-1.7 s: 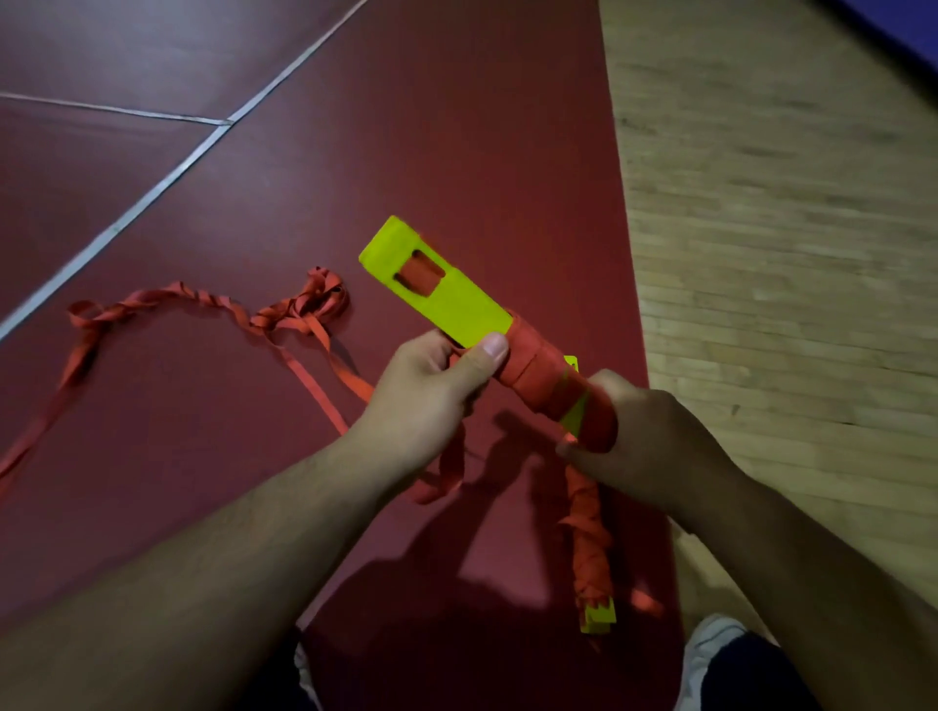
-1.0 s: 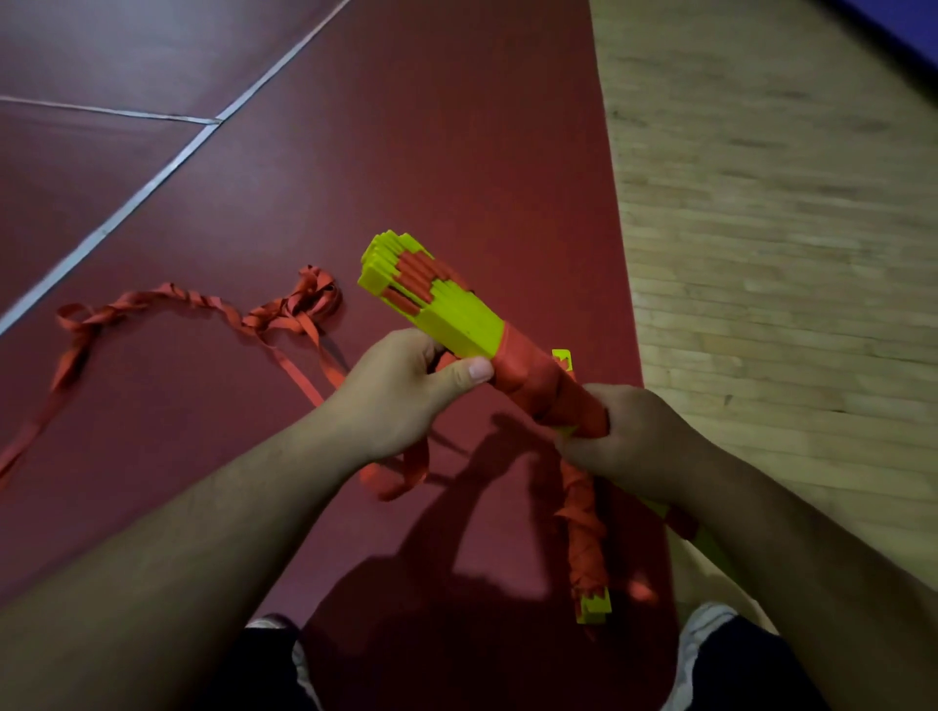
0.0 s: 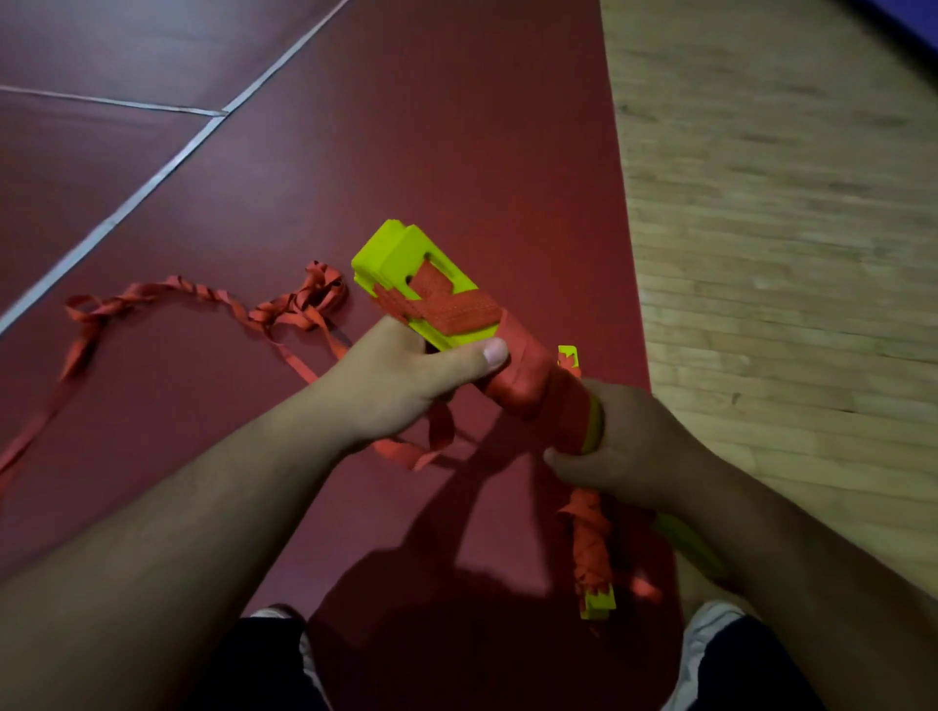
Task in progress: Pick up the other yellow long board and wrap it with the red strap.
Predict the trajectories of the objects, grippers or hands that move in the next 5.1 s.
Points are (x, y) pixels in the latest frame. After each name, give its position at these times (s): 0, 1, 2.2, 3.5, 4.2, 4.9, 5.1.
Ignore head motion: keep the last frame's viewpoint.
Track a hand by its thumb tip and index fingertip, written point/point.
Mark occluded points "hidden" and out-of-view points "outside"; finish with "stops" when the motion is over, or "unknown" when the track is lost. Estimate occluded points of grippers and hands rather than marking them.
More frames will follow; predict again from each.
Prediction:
long yellow slat bundle: (557, 408) (584, 400) (574, 409) (572, 404) (564, 437) (581, 402) (590, 401)
long red strap: (334, 346) (353, 355) (347, 354) (333, 331) (324, 337) stops
left hand: (519, 352)/(500, 366) (522, 331)/(499, 372) (493, 338)/(453, 387) (494, 310)/(464, 383) (479, 294)/(456, 349) (449, 323)/(457, 366) (459, 368)/(449, 382)
right hand: (544, 458)/(559, 428) (554, 408)/(592, 391) (556, 449)/(564, 408) (548, 449)/(558, 399) (538, 489)/(537, 476) (553, 426)/(571, 417) (558, 418)/(590, 419)

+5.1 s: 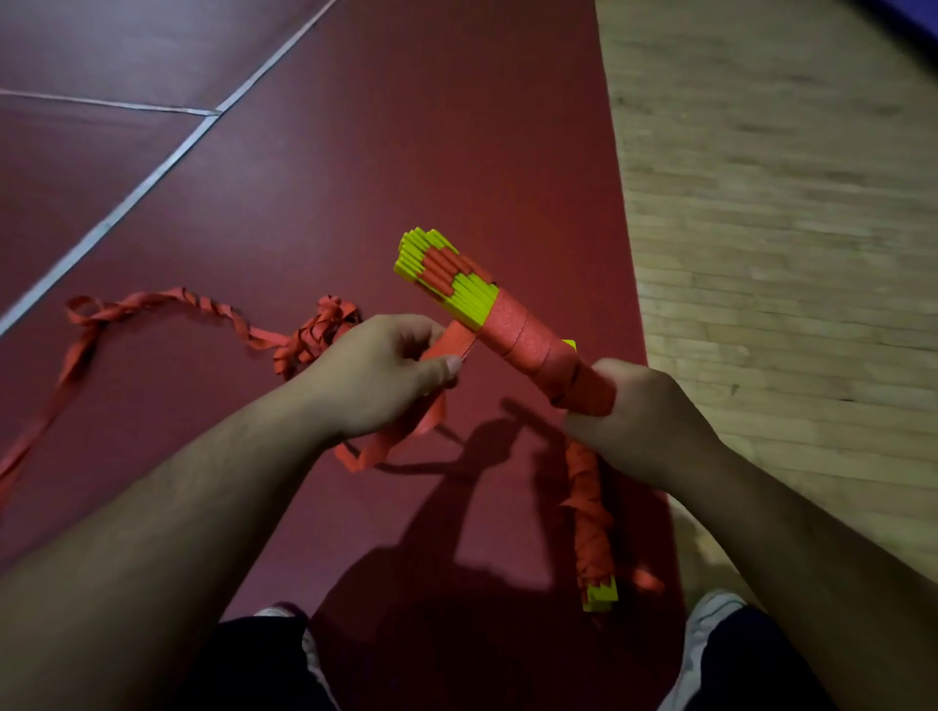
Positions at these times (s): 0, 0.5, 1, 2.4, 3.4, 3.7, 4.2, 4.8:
long yellow slat bundle: (589, 393) (614, 365) (629, 358) (596, 400) (591, 408) (583, 413) (584, 406) (593, 397)
long red strap: (322, 334) (326, 353) (341, 354) (305, 362) (324, 358) (325, 362) (324, 354) (329, 354)
left hand: (457, 362)/(448, 377) (465, 312)/(460, 368) (492, 370)/(492, 406) (447, 308)/(440, 334) (473, 319)/(484, 310) (461, 327)/(459, 349) (462, 328)/(489, 344) (505, 314)/(469, 357)
right hand: (557, 410)/(590, 411) (578, 387)/(588, 384) (593, 377)/(608, 379) (572, 424)/(577, 417) (559, 430)/(571, 426) (556, 439)/(567, 437) (549, 447)/(564, 438) (569, 424)/(586, 415)

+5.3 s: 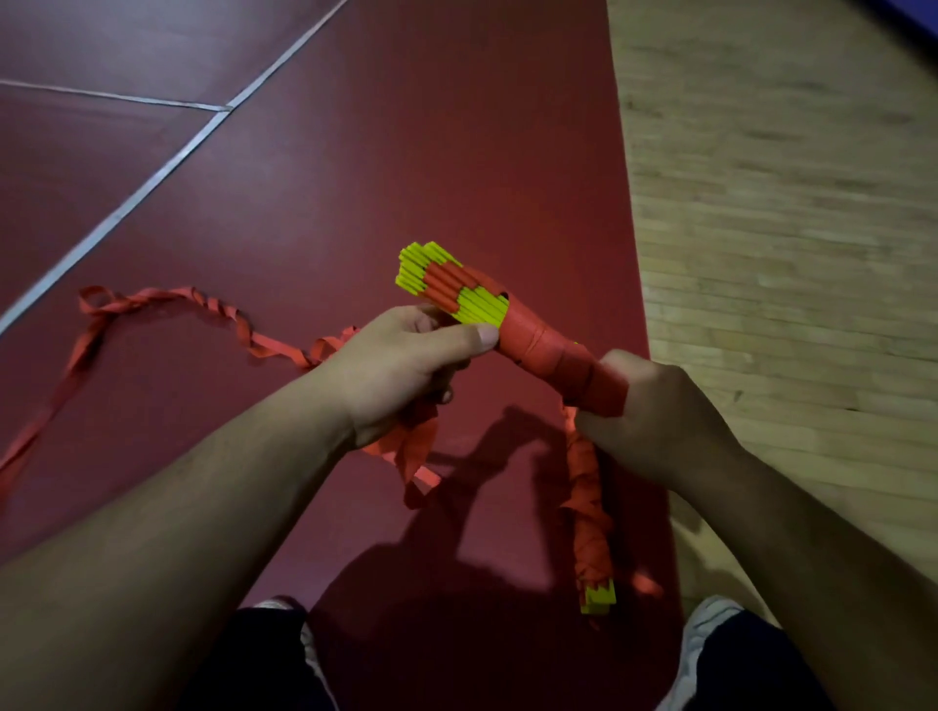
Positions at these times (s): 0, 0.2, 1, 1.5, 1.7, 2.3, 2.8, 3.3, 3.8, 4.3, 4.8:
long yellow slat bundle: (601, 393) (597, 397) (594, 394) (580, 409) (579, 429) (592, 411) (591, 401) (587, 395) (582, 419) (595, 406) (594, 396)
left hand: (498, 338)/(459, 374) (495, 329)/(488, 339) (507, 288)/(486, 356) (471, 286)/(475, 363) (488, 303)/(496, 353) (495, 318)/(455, 392) (486, 300)/(453, 383) (503, 302)/(479, 359) (516, 316)/(494, 357) (512, 337)/(486, 370) (494, 330)/(496, 362)
right hand: (572, 410)/(599, 400) (571, 415)/(584, 406) (560, 415)/(581, 390) (547, 451)/(560, 417) (567, 492)/(551, 455) (555, 444)/(566, 418) (556, 428)/(585, 415) (550, 419)/(576, 390) (547, 462)/(546, 417) (579, 440)/(592, 404) (575, 420)/(592, 382)

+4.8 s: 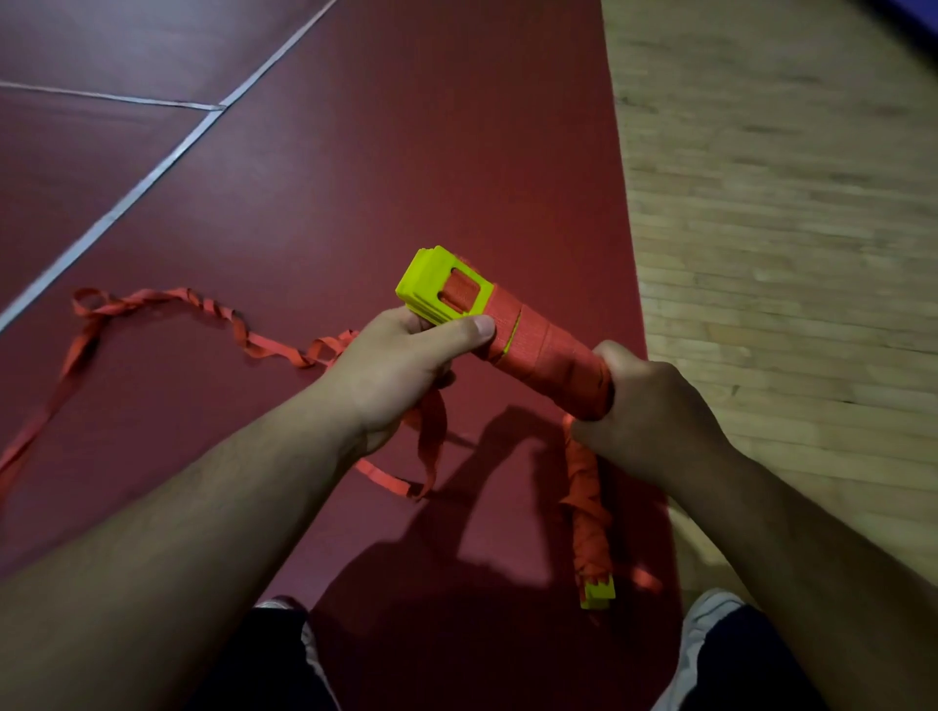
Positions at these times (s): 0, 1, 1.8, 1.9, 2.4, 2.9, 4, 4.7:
long yellow slat bundle: (591, 391) (577, 414) (585, 387) (591, 382) (587, 386) (579, 392) (576, 399) (562, 413)
left hand: (490, 326)/(491, 358) (501, 324)/(510, 333) (487, 298)/(477, 327) (484, 303)/(481, 329) (477, 311)/(477, 336) (502, 295)/(467, 354) (492, 301)/(468, 348) (470, 289)/(459, 307)
right hand: (572, 415)/(589, 377) (557, 455)/(562, 424) (563, 417)/(580, 386) (569, 404)/(586, 375) (569, 399)/(589, 370) (565, 403)/(585, 377) (545, 420)/(569, 390) (529, 455)/(541, 403)

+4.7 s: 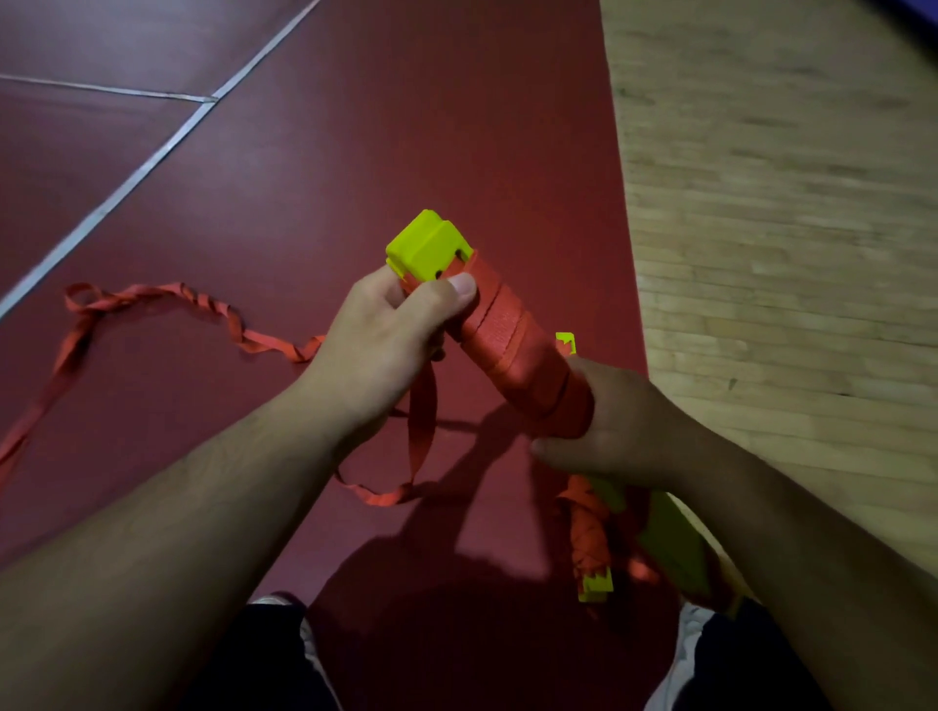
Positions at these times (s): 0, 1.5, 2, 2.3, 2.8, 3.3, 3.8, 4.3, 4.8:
long yellow slat bundle: (561, 408) (584, 386) (583, 390) (575, 389) (563, 411) (581, 386) (582, 386) (588, 388) (577, 395)
left hand: (468, 282)/(456, 301) (460, 323)/(476, 348) (505, 312)/(484, 340) (502, 290)/(475, 328) (483, 275)/(490, 306) (500, 281)/(480, 324) (470, 260)/(471, 328) (471, 282)/(479, 329) (462, 252)/(469, 334)
right hand: (527, 451)/(540, 398) (552, 412)/(584, 392) (550, 413)/(584, 394) (534, 416)/(567, 386) (551, 465)/(531, 440) (551, 408)/(577, 404) (553, 403)/(576, 396) (558, 414)/(581, 395) (546, 426)/(573, 399)

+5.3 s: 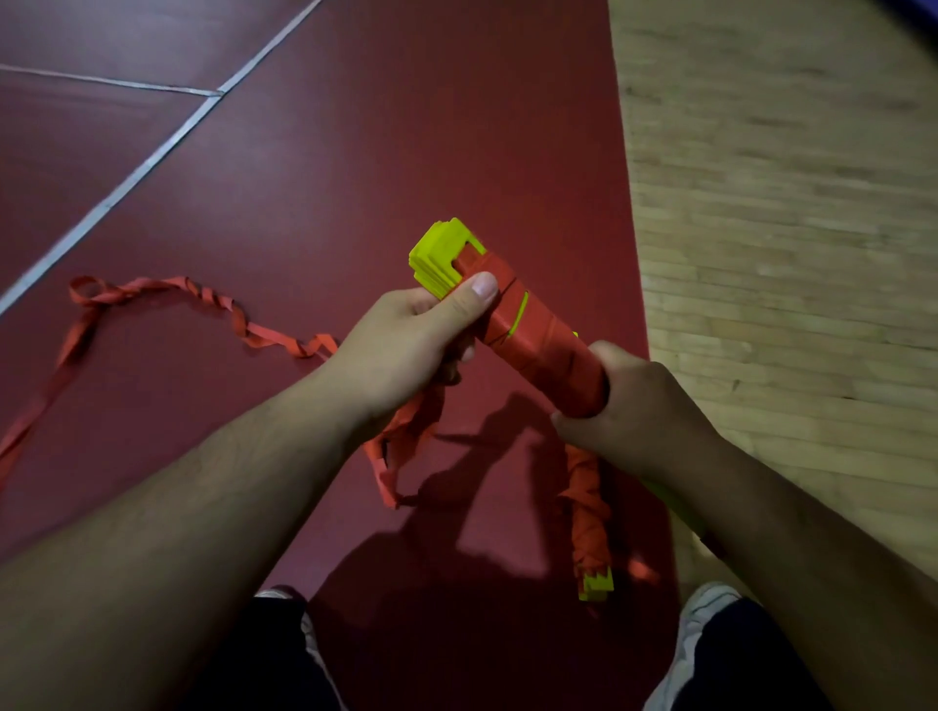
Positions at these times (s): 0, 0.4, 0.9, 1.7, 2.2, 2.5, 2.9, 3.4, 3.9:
long yellow slat bundle: (582, 388) (576, 406) (586, 395) (565, 382) (563, 408) (595, 371) (559, 383) (528, 377) (545, 363)
long red strap: (319, 347) (324, 347) (391, 426) (327, 349) (413, 424) (391, 413) (335, 356) (414, 435) (383, 423)
left hand: (495, 274)/(473, 341) (476, 271)/(472, 329) (469, 254)/(461, 317) (470, 272)/(461, 312) (457, 253)/(455, 298) (454, 302)/(440, 327) (505, 346)/(486, 330) (441, 230)/(452, 295) (439, 237)/(448, 315)
right hand: (554, 420)/(585, 392) (549, 449)/(554, 413) (560, 437)/(566, 409) (554, 402)/(548, 348) (549, 451)/(545, 419) (576, 428)/(576, 407) (524, 413)/(558, 383) (520, 451)/(526, 396) (551, 419)/(560, 406)

